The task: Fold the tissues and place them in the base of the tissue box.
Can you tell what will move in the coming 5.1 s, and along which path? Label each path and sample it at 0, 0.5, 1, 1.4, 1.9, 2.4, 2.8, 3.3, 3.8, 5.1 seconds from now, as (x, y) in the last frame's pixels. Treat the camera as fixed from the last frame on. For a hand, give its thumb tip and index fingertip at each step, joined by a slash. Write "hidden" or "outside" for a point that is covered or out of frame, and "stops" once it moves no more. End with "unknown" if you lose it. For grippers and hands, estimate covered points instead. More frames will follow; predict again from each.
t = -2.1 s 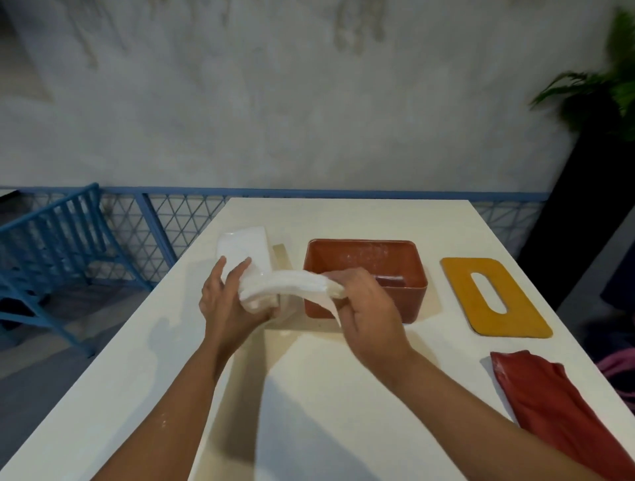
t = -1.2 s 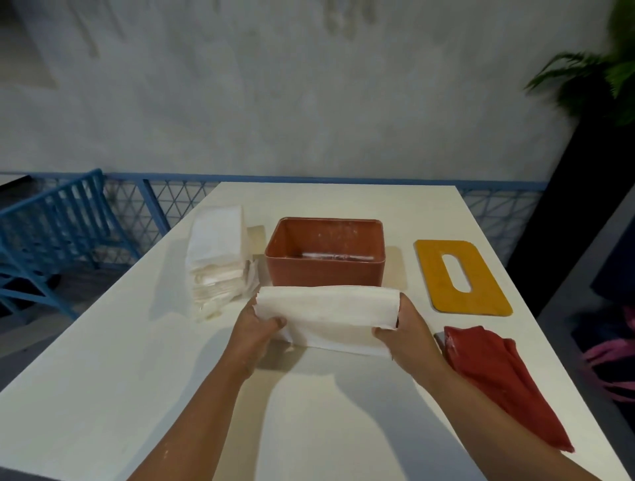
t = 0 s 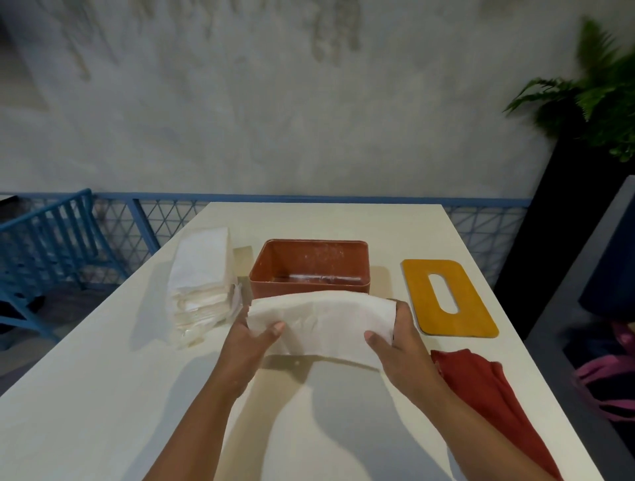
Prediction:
clear plastic tissue package: (203, 280) (203, 280) (203, 280) (203, 280) (203, 280) (198, 268) (202, 264) (205, 266) (203, 266) (202, 278)
stack of white tissues: (323, 325) (314, 252) (314, 277) stops
stack of white tissues: hidden hidden hidden hidden hidden hidden (183, 271) (187, 281) (182, 290) (324, 332)
left hand: (286, 321)/(273, 298) (274, 251)/(252, 225) (278, 272)/(284, 272) (276, 254)/(283, 253) (182, 300)/(177, 283) (170, 271)/(171, 275) (192, 297)/(183, 269) (187, 308)/(186, 275) (208, 312)/(185, 264) (288, 329)/(286, 315)
right hand: (366, 330)/(375, 303) (368, 249)/(377, 231) (351, 270)/(348, 275) (313, 243)/(316, 251) (218, 312)/(200, 310) (196, 291)/(190, 295) (205, 304)/(197, 303) (209, 316)/(205, 301) (226, 302)/(216, 296) (370, 313)/(364, 308)

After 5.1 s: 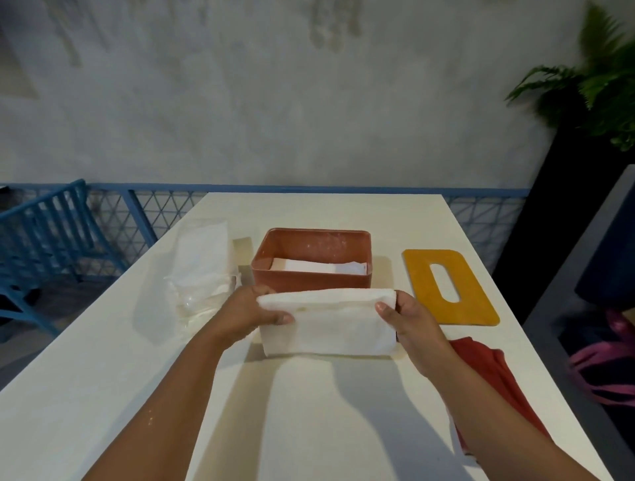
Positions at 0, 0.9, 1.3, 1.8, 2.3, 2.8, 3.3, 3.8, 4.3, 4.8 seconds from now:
clear plastic tissue package: (204, 273) (204, 273) (204, 273) (204, 273) (204, 273) (204, 273) (204, 273) (204, 273) (204, 273) (199, 259)
stack of white tissues: (328, 321) (332, 316) (330, 291) (349, 285) (327, 322) (319, 239) (320, 268) (326, 266) stops
left hand: (293, 319)/(290, 305) (289, 316)/(287, 292) (328, 265)/(306, 239) (329, 337)/(318, 314) (292, 326)/(288, 299) (273, 230)/(267, 215) (282, 265)/(281, 263) (219, 277)/(203, 252) (198, 298)/(185, 265) (178, 262)/(177, 268)
right hand: (374, 302)/(368, 298) (365, 312)/(365, 286) (341, 279)/(338, 259) (359, 284)/(371, 256) (375, 329)/(369, 305) (364, 234)/(368, 225) (357, 252)/(354, 255) (272, 254)/(266, 257) (220, 294)/(206, 291) (203, 299)/(194, 293)

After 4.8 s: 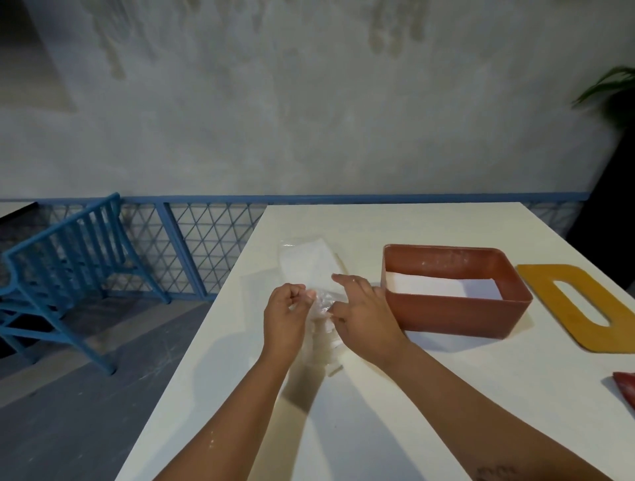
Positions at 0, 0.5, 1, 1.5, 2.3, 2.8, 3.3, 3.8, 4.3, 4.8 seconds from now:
stack of white tissues: hidden (315, 291) (329, 308) (432, 331) (494, 352) (550, 348) (545, 345) (528, 338) (498, 355) (485, 263)
left hand: (308, 290)/(309, 298) (327, 323)/(308, 286) (325, 327)/(310, 289) (399, 337)/(389, 337) (444, 348)/(427, 328) (481, 327)/(485, 313) (559, 364)/(509, 327) (510, 390)/(506, 359) (453, 347)/(439, 328) (421, 261)/(412, 233)
right hand: (338, 331)/(328, 325) (343, 322)/(339, 314) (351, 351)/(351, 331) (477, 333)/(468, 331) (546, 350)/(542, 330) (574, 361)/(572, 341) (539, 357)/(544, 327) (538, 338)/(539, 314) (547, 362)/(544, 335) (535, 256)/(562, 240)

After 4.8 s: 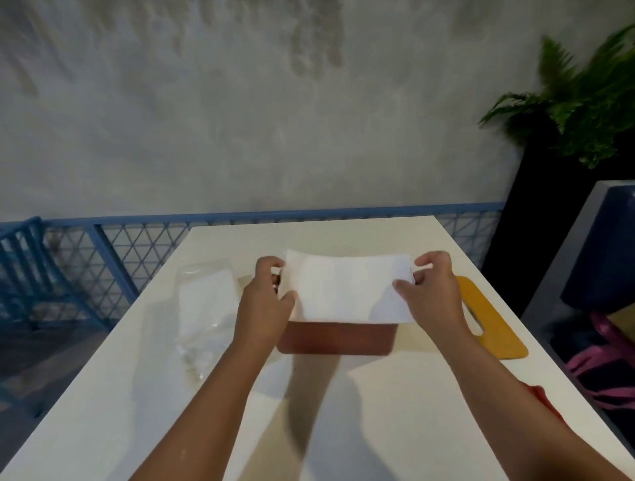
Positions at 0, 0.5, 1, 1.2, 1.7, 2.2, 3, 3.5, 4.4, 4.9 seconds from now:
clear plastic tissue package: (207, 315) (207, 315) (207, 315) (207, 315) (209, 316) (206, 312) (211, 314) (210, 311) (209, 317) (215, 333)
stack of white tissues: (346, 288) (338, 306) (329, 306) stops
stack of white tissues: hidden hidden hidden hidden hidden hidden (209, 319) (211, 321) (217, 358) (324, 372)
left hand: (292, 288)/(282, 261) (295, 303)/(299, 298) (282, 299)/(285, 275) (237, 370)/(209, 317) (181, 335)/(185, 335) (174, 329)/(178, 329) (214, 351)/(193, 323) (215, 349)/(185, 320) (174, 326)/(167, 312) (295, 377)/(281, 365)
right hand: (396, 278)/(416, 262) (379, 290)/(372, 290) (326, 280)/(326, 282) (285, 346)/(280, 346) (237, 361)/(217, 347) (210, 344)/(219, 348) (230, 359)/(222, 324) (221, 345)/(230, 349) (248, 381)/(235, 373) (363, 347)/(351, 342)

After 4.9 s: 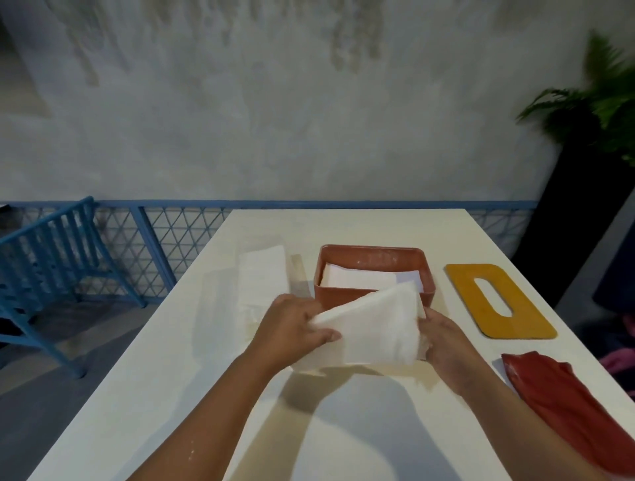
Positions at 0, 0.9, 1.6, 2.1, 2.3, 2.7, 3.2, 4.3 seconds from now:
stack of white tissues: (365, 329) (391, 337) (389, 342) (403, 316) (399, 324) (412, 306) (390, 338) (373, 279)
left hand: (341, 331)/(327, 322) (358, 332)/(347, 320) (354, 340)/(345, 318) (400, 295)/(371, 258) (411, 351)/(386, 319) (365, 334)/(359, 319) (354, 329)/(346, 307) (338, 274)/(333, 264)
right hand: (402, 310)/(390, 306) (457, 349)/(451, 335) (437, 346)/(440, 326) (407, 311)/(411, 293) (401, 328)/(406, 307) (438, 314)/(447, 281) (431, 339)/(427, 323) (412, 271)/(412, 272)

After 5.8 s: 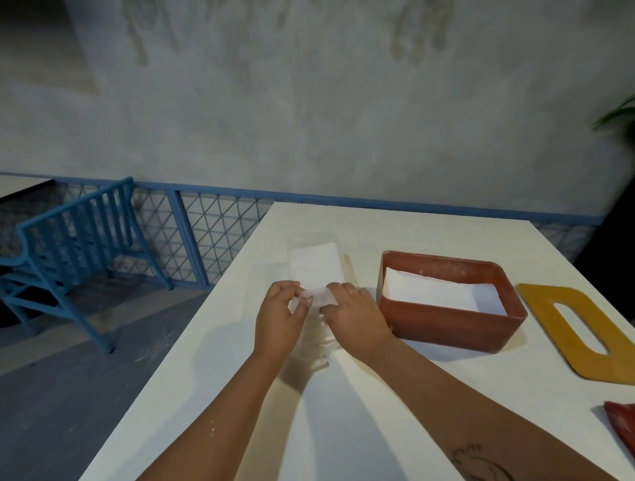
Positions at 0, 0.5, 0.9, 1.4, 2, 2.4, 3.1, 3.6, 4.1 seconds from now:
clear plastic tissue package: (316, 286) (319, 286) (318, 285) (319, 277) (320, 301) stops
stack of white tissues: hidden (320, 306) (321, 316) (357, 324) (478, 329) (497, 373) (549, 374) (553, 349) (531, 335)
left hand: (307, 297)/(308, 293) (322, 335)/(309, 296) (316, 331)/(304, 295) (358, 330)/(348, 302) (426, 322)/(414, 308) (485, 374)/(441, 338) (498, 359)/(501, 334) (578, 363)/(513, 315) (475, 369)/(459, 346)
right hand: (332, 339)/(330, 329) (343, 335)/(340, 335) (343, 345)/(335, 332) (387, 332)/(375, 320) (541, 332)/(529, 312) (541, 394)/(554, 365) (580, 385)/(576, 353) (557, 341)/(564, 317) (590, 344)/(581, 310)

